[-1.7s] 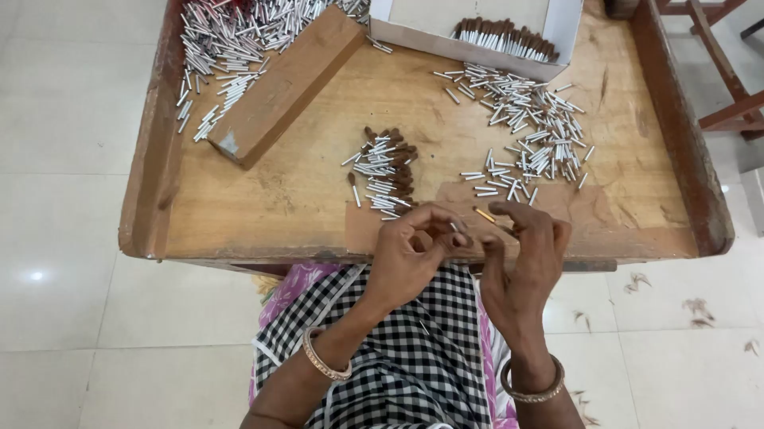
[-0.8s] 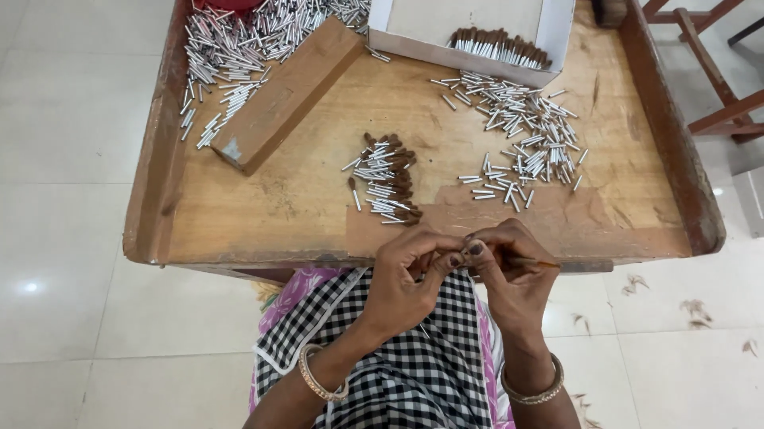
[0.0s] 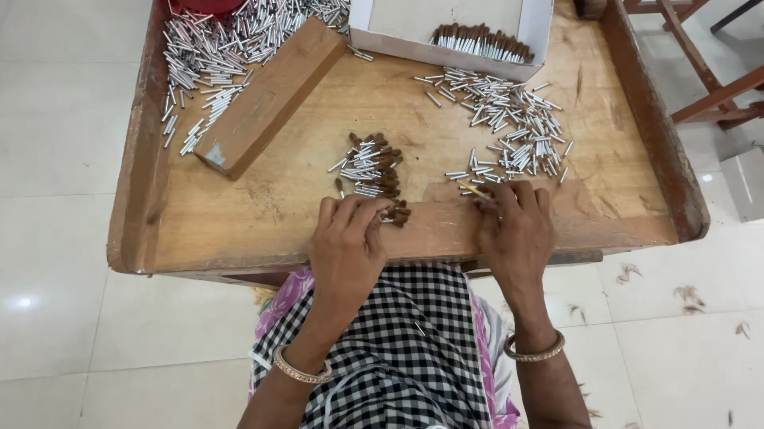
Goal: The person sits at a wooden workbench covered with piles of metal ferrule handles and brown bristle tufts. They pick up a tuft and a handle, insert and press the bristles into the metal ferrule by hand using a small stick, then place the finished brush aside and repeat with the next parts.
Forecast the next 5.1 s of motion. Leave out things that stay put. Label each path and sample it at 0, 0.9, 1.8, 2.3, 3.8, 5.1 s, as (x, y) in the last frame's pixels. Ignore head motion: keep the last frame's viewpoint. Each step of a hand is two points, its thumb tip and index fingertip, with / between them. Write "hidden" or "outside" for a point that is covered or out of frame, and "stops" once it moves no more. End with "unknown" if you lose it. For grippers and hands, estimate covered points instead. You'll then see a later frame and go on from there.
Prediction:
thin stick with yellow tip: (485, 197) (462, 235) (460, 198) (460, 182) (529, 242) (477, 217)
silver ferrule with brown bristles: hidden (421, 220) (438, 236) hidden hidden hidden
left hand: (378, 217)/(389, 205) (433, 226)/(431, 222) (439, 245)/(443, 243) (426, 218)/(431, 203) (446, 245)/(455, 226) (433, 213)/(432, 205)
right hand: (492, 211)/(489, 188) (476, 240)/(459, 229) (442, 246)/(446, 248) (472, 193)/(462, 179) (473, 226)/(466, 224) (480, 225)/(476, 207)

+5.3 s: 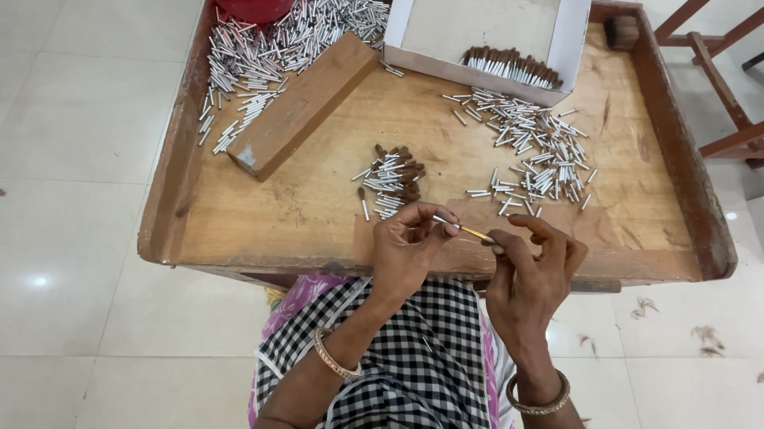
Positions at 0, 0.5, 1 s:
thin stick with yellow tip: (492, 241) (522, 251) hidden
silver ferrule with brown bristles: (445, 222) (471, 237) (458, 238)
left hand: (451, 224)/(451, 219) (462, 243)/(471, 230) (458, 244)/(464, 239)
right hand: (505, 247)/(492, 235) (494, 241)/(493, 224) (475, 250)/(473, 236)

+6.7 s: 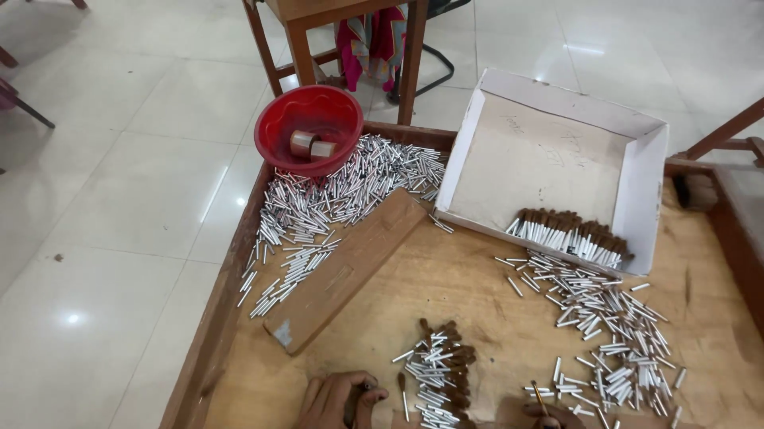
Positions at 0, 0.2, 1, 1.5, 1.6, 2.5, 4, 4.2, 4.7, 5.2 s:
thin stick with yellow tip: hidden hidden (528, 409) outside outside outside outside outside outside outside
left hand: (379, 388)/(367, 385) (373, 389)/(362, 384) outside outside outside outside outside outside outside outside

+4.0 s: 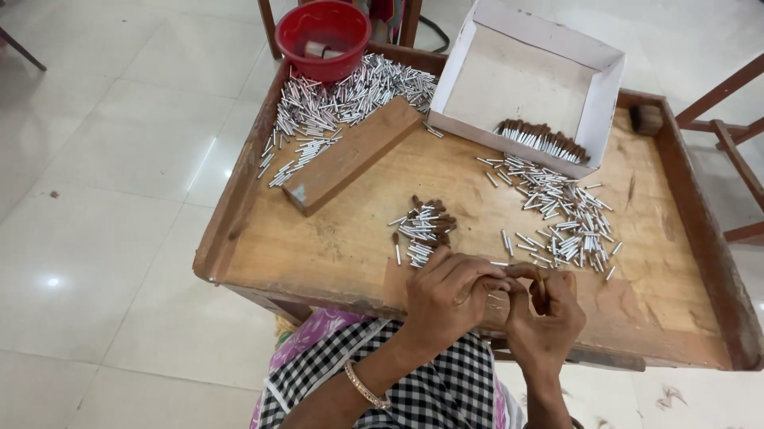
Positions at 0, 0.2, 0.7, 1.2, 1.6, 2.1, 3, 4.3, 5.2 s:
thin stick with yellow tip: (538, 290) (534, 301) (510, 298) (507, 301) (549, 323) (534, 311) (511, 293) (570, 350) (507, 238)
silver ferrule with brown bristles: hidden hidden (466, 274) (474, 283) (487, 299) (474, 301) hidden hidden hidden
silver ferrule with brown bristles: hidden hidden hidden hidden hidden hidden (467, 273) (495, 319) (446, 266)
left hand: (493, 277)/(492, 271) (490, 277)/(495, 270) (476, 279)/(473, 274) (475, 284)/(477, 274) (476, 307)/(484, 295) (472, 307)/(483, 304) (475, 283)/(474, 277) (482, 325)/(495, 315) (427, 278)/(440, 258)
right hand: (515, 282)/(514, 269) (513, 290)/(522, 269) (522, 303)/(510, 290) (511, 299)/(503, 287) (499, 295)/(497, 293) (483, 310)/(483, 308) (526, 301)/(511, 286) (506, 315)/(504, 314) (512, 253)/(515, 246)

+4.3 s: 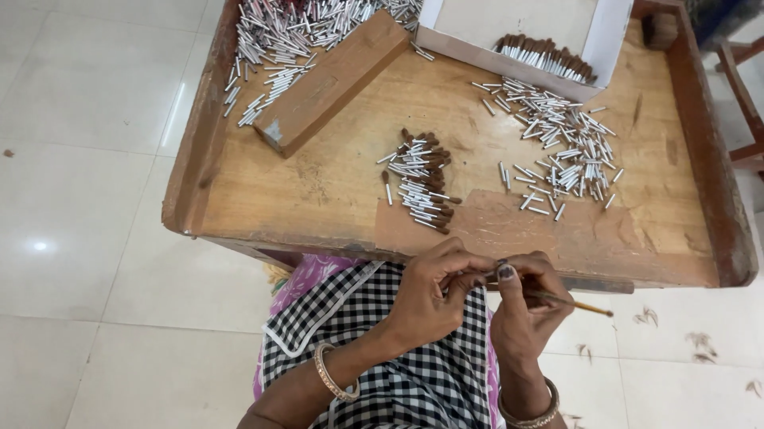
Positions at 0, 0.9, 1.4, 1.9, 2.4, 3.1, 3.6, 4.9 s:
thin stick with yellow tip: (571, 303) (507, 182) (555, 235) (518, 236) (544, 260) (527, 242) (516, 230) (497, 255)
silver ferrule with brown bristles: (492, 271) (441, 214) hidden hidden hidden hidden hidden hidden
silver ferrule with brown bristles: hidden hidden (512, 229) (465, 214) (493, 240) (478, 236) hidden hidden
silver ferrule with brown bristles: hidden hidden hidden hidden (488, 220) (488, 220) (493, 229) (461, 233)
left hand: (478, 277)/(493, 267) (420, 228)/(434, 206) (498, 227)/(505, 217) (473, 220)/(478, 211) (485, 247)/(490, 235) (477, 243)/(486, 243) (476, 231)/(473, 211) (470, 235)/(470, 231)
right hand: (505, 267)/(502, 266) (511, 198)/(515, 190) (517, 231)/(522, 227) (527, 241)/(515, 230) (508, 243)/(511, 225) (486, 250)/(489, 248) (497, 227)/(492, 216) (508, 260)/(497, 244)

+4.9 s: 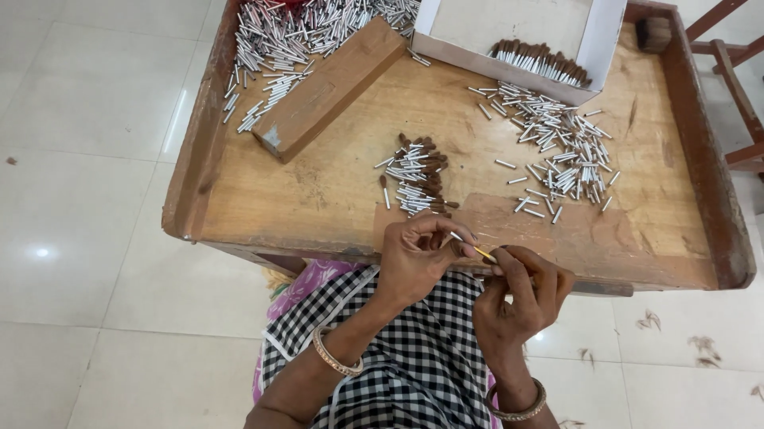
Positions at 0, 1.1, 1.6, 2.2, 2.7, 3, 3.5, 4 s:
thin stick with yellow tip: (495, 261) hidden (549, 218) (522, 254) (501, 250) (487, 244) (540, 255) (511, 239)
silver ferrule with brown bristles: (460, 240) (473, 247) (442, 213) hidden hidden hidden hidden hidden
silver ferrule with brown bristles: hidden hidden hidden (497, 241) (454, 227) (453, 222) (479, 245) (453, 222)
left hand: (469, 242)/(468, 237) (470, 254)/(476, 256) (426, 223)/(439, 201) (487, 240)/(490, 224) (461, 232)/(461, 225) (455, 228)/(459, 222) (468, 255)/(479, 244) (440, 225)/(450, 216)
right hand: (507, 266)/(496, 250) (476, 259)/(480, 257) (552, 233)/(555, 218) (523, 243)/(512, 235) (517, 257)/(506, 244) (494, 246)/(490, 238) (505, 243)/(490, 235) (515, 240)/(511, 220)

